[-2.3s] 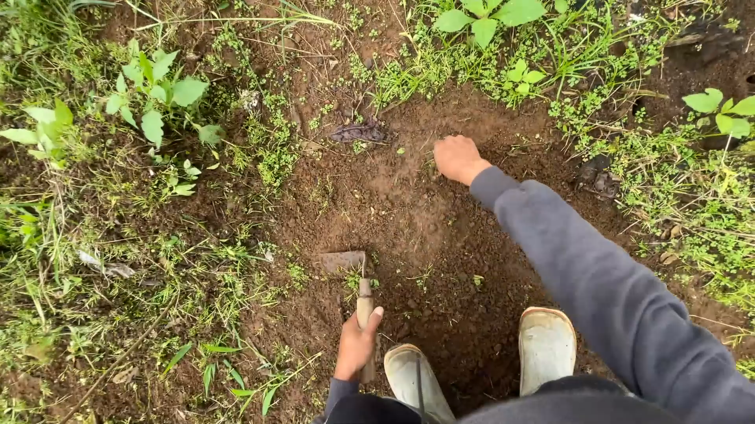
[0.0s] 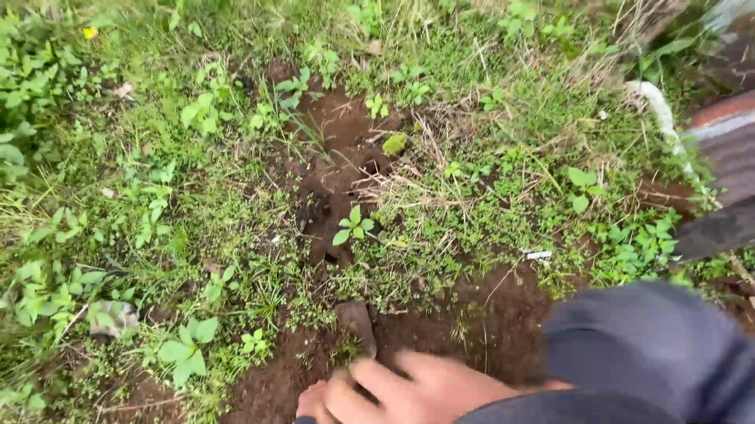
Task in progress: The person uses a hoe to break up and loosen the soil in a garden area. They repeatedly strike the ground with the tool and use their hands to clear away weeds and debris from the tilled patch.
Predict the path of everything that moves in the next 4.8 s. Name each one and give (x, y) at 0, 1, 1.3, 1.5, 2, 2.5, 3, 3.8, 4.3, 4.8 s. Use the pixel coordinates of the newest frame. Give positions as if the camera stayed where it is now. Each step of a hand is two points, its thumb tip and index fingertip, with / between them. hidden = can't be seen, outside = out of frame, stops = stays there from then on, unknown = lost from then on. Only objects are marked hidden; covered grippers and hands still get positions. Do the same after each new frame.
small hand hoe with wooden handle: (363, 344) (430, 249) (439, 310) (459, 241) (423, 329) (431, 258) (408, 337) (381, 356) (379, 327) (384, 342)
left hand: (355, 395)/(343, 383) (431, 267)/(424, 279) (450, 327)/(439, 342) (463, 263)/(447, 268) (426, 341)/(417, 356) (420, 275)/(423, 271) (413, 359)/(396, 363) (391, 378)/(378, 392) (375, 359)/(370, 351) (385, 369)/(366, 372)
right hand: (318, 408)/(313, 387) (459, 266)/(456, 254) (460, 265)/(458, 252) (454, 268)/(463, 246) (464, 269)/(476, 244) (466, 271)/(477, 249) (461, 270)/(468, 252) (456, 273)/(460, 257) stops

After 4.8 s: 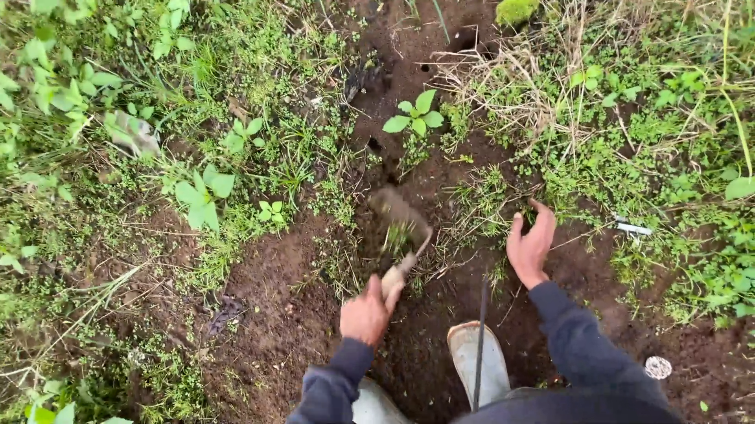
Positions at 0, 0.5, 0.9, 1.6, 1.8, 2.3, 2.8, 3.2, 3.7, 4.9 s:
small hand hoe with wooden handle: (406, 260) (377, 270) (435, 231) (348, 175) (320, 178) (342, 214) (386, 237) (411, 297) (367, 255) (421, 269)
left hand: (398, 289)/(376, 281) (371, 289)/(382, 304) (442, 264)/(424, 268) (364, 193)/(376, 213) (339, 197)/(353, 217) (343, 231)/(369, 248) (381, 237)/(417, 259) (412, 301)/(442, 319) (354, 252)/(389, 257) (437, 292)/(448, 302)

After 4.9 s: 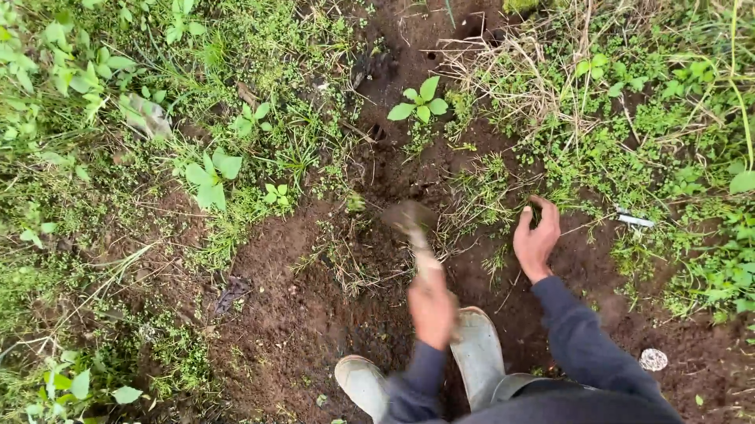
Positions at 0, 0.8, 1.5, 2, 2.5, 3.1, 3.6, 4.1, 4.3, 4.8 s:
small hand hoe with wooden handle: (421, 250) (407, 227) (374, 250) (319, 139) (362, 245) (277, 194) (323, 234) (335, 230) (354, 267) (337, 217)
left hand: (436, 272)/(446, 283) (422, 255)/(410, 264) (391, 266)/(384, 273) (337, 164)/(329, 170) (373, 274)/(376, 282) (282, 205)/(294, 210) (337, 258)/(340, 261) (345, 250)/(354, 256) (369, 293)/(379, 303) (346, 237)/(352, 234)
right hand: (529, 208)/(532, 199) (524, 212)/(527, 203) (444, 240)/(441, 234) (406, 290)/(402, 281) (416, 263)/(410, 255) (427, 261)/(422, 262) (416, 270)/(410, 270) (417, 262)/(410, 265) (410, 265)/(404, 263) (419, 260)/(412, 252)

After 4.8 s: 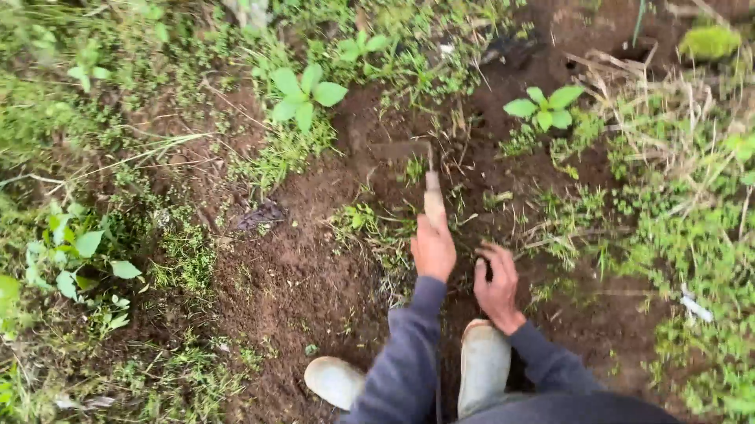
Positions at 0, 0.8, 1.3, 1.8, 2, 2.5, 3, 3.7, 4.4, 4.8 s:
small hand hoe with wooden handle: (432, 185) (632, 257) (467, 302) (597, 239) (520, 264) (524, 290) (394, 314) (289, 297) (282, 316) (297, 315)
bunch of uprooted green weeds: hidden (408, 262) (429, 259) (427, 263) (427, 263) (427, 263) (392, 270) (368, 285) (371, 291) outside
left hand: (437, 209)/(436, 207) (600, 283)/(572, 272) (456, 331)/(435, 319) (570, 258)/(548, 254) (509, 296)/(494, 282) (504, 316)/(476, 309) (373, 325)/(367, 342) (293, 330)/(297, 346) (286, 342)/(293, 344) (297, 336)/(299, 339)
right hand: (481, 259)/(477, 248) (553, 328)/(544, 323) (564, 314)/(554, 308) (588, 315)/(579, 309) (586, 317)/(578, 311) (571, 301)/(569, 291) (540, 284)/(541, 274) (328, 287)/(336, 232) (354, 282)/(351, 254) (64, 399)/(82, 331)

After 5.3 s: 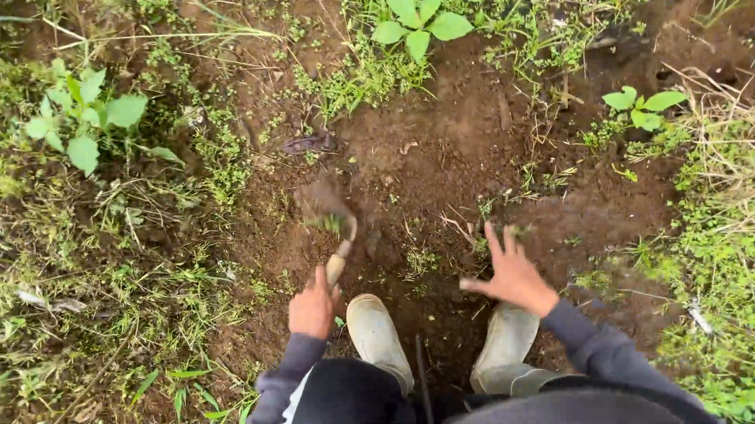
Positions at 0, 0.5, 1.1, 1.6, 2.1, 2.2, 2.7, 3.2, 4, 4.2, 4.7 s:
small hand hoe with wooden handle: (342, 249) (434, 260) (350, 234) (351, 235) (346, 243) (346, 240) (351, 240) (351, 238) (349, 239) (353, 241) (355, 240)
clump of soil, roots and weeds: (439, 250) (464, 247) (467, 255) (451, 272) (250, 228) (147, 198) (180, 187) stops
left hand: (341, 287)/(323, 277) (411, 291)/(402, 279) (356, 269)/(340, 273) (355, 267)/(337, 266) (351, 272)/(336, 270) (353, 270)/(335, 271) (365, 269)/(345, 268) (360, 268)/(341, 268) (365, 268)/(344, 272) (371, 265)/(349, 270) (371, 266)/(352, 273)
right hand: (456, 287)/(485, 224) (468, 295)/(485, 245) (431, 264)/(466, 224) (443, 288)/(444, 252) (230, 223)/(273, 157) (254, 227)/(263, 169) (419, 284)/(404, 263) (468, 302)/(440, 262) (427, 217)/(429, 180) (429, 234)/(434, 200) (470, 298)/(456, 282)

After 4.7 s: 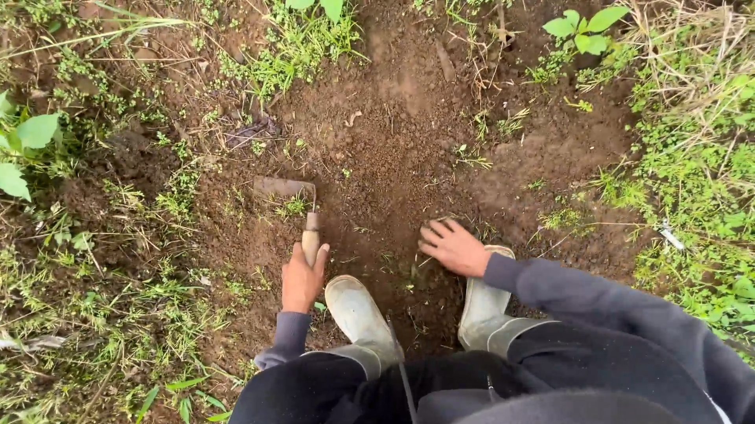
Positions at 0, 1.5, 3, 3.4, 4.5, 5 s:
small handful of weeds and dirt: hidden hidden (449, 210) (449, 210) (418, 269) (236, 195)
right hand: (441, 259)/(424, 246) (428, 261)/(447, 206) (472, 167)/(473, 163) (467, 169)/(466, 169) (415, 278)/(397, 260) (303, 210)/(286, 173)

